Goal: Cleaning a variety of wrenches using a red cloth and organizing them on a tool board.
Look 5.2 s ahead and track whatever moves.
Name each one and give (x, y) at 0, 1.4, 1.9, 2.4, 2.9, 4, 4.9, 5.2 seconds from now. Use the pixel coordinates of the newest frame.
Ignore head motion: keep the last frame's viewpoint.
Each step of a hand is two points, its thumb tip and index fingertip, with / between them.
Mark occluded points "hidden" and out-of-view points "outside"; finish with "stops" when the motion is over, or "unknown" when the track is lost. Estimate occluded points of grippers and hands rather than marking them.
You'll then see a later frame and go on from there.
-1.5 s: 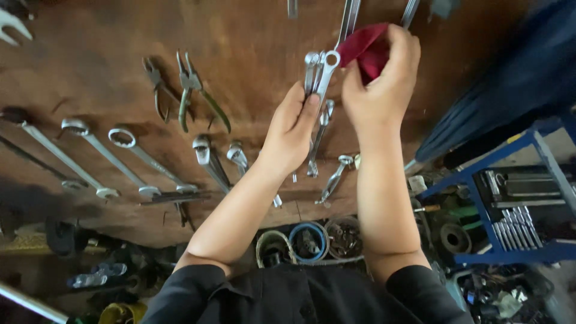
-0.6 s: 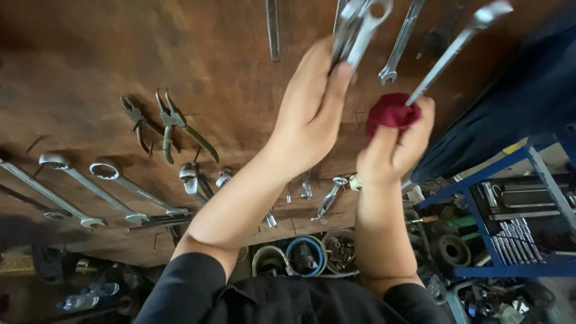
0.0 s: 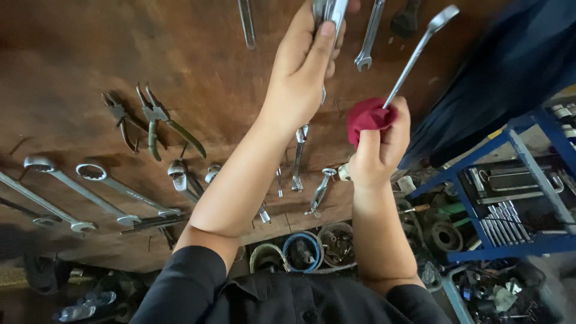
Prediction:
red cloth: (369, 120) (373, 127) (351, 80) (337, 75) (336, 74) (334, 61) (338, 60) (338, 47)
silver combination wrench: (411, 63) (413, 75) (371, 24) (355, 19) (359, 20) (346, 12) (354, 8) (347, 5)
bunch of silver wrenches: (329, 18) (334, 24) (329, 20) (324, 15) (330, 14) (329, 3) stops
left hand: (331, 26)/(348, 10) (343, 12)/outside (341, 12)/outside (335, 17)/(329, 4) (332, 8)/outside (330, 9)/(339, 3) (312, 7)/(324, 6) (317, 10)/outside
right hand: (366, 115)/(370, 114) (371, 125)/(372, 124) (338, 74)/(348, 72) (322, 71)/(332, 62) (327, 69)/(335, 62) (326, 64)/(342, 41) (336, 53)/(346, 27) (336, 45)/(343, 20)

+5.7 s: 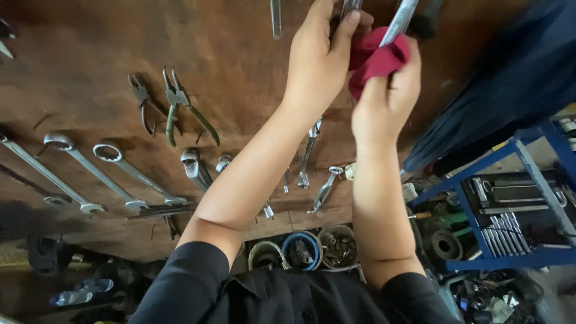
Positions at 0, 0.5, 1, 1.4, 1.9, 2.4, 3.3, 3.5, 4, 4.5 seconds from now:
red cloth: (378, 61) (370, 53) (346, 88) (406, 95) (379, 93) (377, 139) (281, 277) (268, 291) (260, 301) outside
silver combination wrench: (401, 18) (369, 18) (395, 42) (393, 54) (398, 54) (399, 79) (201, 258) (210, 280) outside outside
bunch of silver wrenches: (351, 9) (346, 13) (337, 46) (337, 46) (337, 46) (337, 46) hidden hidden hidden hidden
left hand: (354, 15)/outside (355, 13)/(354, 1) (324, 85)/(324, 73) (319, 107)/(313, 92) (297, 160)/(297, 152) (282, 196)/(285, 189) (203, 262)/(212, 264) (209, 290)/(216, 294) outside outside
right hand: (377, 52)/(379, 37) (368, 43)/(359, 32) (353, 76)/(341, 79) (400, 90)/(406, 83) (380, 84)/(386, 80) (378, 124)/(377, 122) (283, 269)/(260, 282) (273, 284)/(257, 282) (255, 311)/(253, 285) (255, 323)/(245, 315)

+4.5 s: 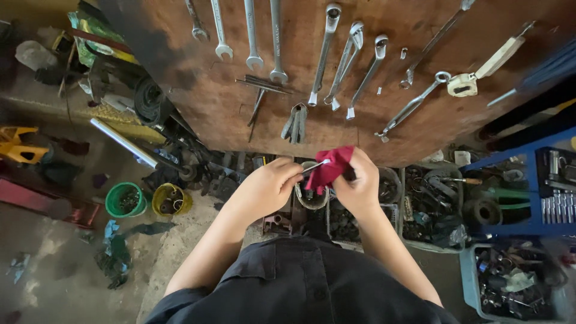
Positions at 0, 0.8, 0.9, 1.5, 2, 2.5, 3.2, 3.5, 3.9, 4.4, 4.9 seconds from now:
red cloth: (329, 167) (313, 180) (323, 164) (337, 144) (349, 113) (353, 109) (336, 111) (331, 114) (321, 142) (311, 160) (306, 166)
silver combination wrench: (306, 169) (295, 167) (305, 152) (313, 138) (326, 116) (316, 109) (314, 115) (312, 118) (301, 136) (291, 163) (287, 168)
left hand: (299, 179)/(299, 174) (280, 166)/(281, 169) (297, 156)/(298, 155) (304, 142)/(301, 141) (318, 120)/(323, 114) (310, 116)/(312, 117) (308, 121)/(308, 115) (309, 124)/(309, 119) (294, 142)/(296, 135) (286, 168)/(287, 163) (282, 173)/(285, 167)
right hand: (330, 168)/(327, 156) (321, 179)/(312, 165) (327, 158)/(324, 147) (336, 143)/(327, 136) (346, 114)/(344, 104) (354, 108)/(351, 98) (339, 111)/(332, 100) (337, 110)/(334, 99) (324, 137)/(320, 129) (314, 157)/(309, 148) (307, 167)/(302, 160)

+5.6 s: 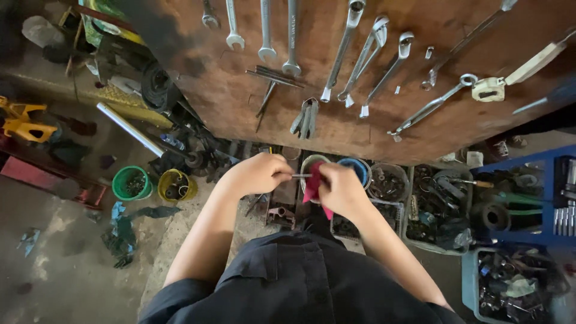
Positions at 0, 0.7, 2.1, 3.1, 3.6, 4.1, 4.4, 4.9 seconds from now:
red cloth: (315, 185) (359, 131) (366, 108) (335, 127) (303, 157) (320, 148) (324, 140) (314, 155)
silver combination wrench: (298, 176) (334, 131) (359, 108) (321, 134) (312, 135) (306, 154) (307, 152) (317, 137)
left hand: (288, 179)/(292, 176) (331, 136)/(333, 135) (349, 124)/(349, 138) (311, 151)/(313, 163) (291, 159)/(293, 167) (296, 172)/(297, 182) (297, 172)/(297, 182) (299, 157)/(298, 159)
right hand: (323, 184)/(321, 178) (362, 125)/(360, 117) (373, 94)/(369, 98) (339, 114)/(332, 113) (303, 152)/(298, 153) (325, 133)/(320, 132) (323, 135)/(321, 136) (314, 159)/(313, 156)

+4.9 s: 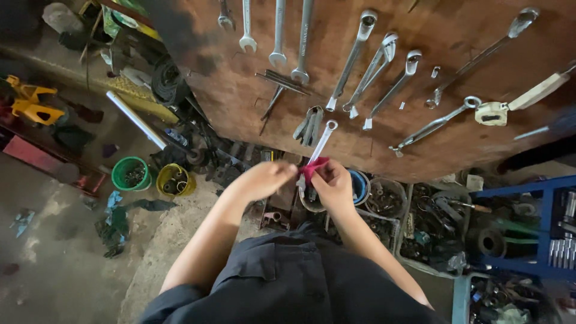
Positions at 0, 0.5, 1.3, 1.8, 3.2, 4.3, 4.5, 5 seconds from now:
red cloth: (313, 168) (334, 165) (373, 121) (391, 107) (322, 178) (314, 189) (299, 214) (342, 204)
silver combination wrench: (318, 151) (319, 135) (355, 133) (356, 118) (291, 170) (284, 183) (276, 200) (314, 178)
left hand: (298, 169)/(297, 170) (309, 119)/(311, 117) (335, 154)/(334, 146) (341, 141)/(346, 139) (270, 171)/(275, 170) (265, 181)/(266, 184) (260, 190)/(259, 194) (301, 161)/(299, 160)
right hand: (312, 173)/(312, 169) (337, 162)/(331, 160) (374, 101)/(367, 105) (402, 99)/(387, 100) (321, 170)/(319, 174) (311, 182)/(305, 187) (299, 214)/(299, 220) (340, 204)/(341, 212)

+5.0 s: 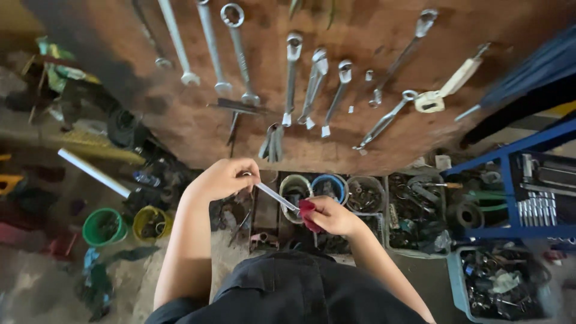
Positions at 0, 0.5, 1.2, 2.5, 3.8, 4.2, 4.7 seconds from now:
red cloth: (309, 214) (346, 184) (423, 117) (428, 108) (434, 102) stops
silver combination wrench: (275, 196) (333, 148) (442, 68) (433, 65) (464, 48) (463, 53) (459, 54)
left hand: (258, 183)/(256, 182) (334, 121)/(330, 114) outside outside outside outside outside
right hand: (307, 215)/(309, 222) (349, 188)/(346, 190) (430, 115)/(424, 123) (439, 102)/(430, 106) (454, 97)/(441, 100) stops

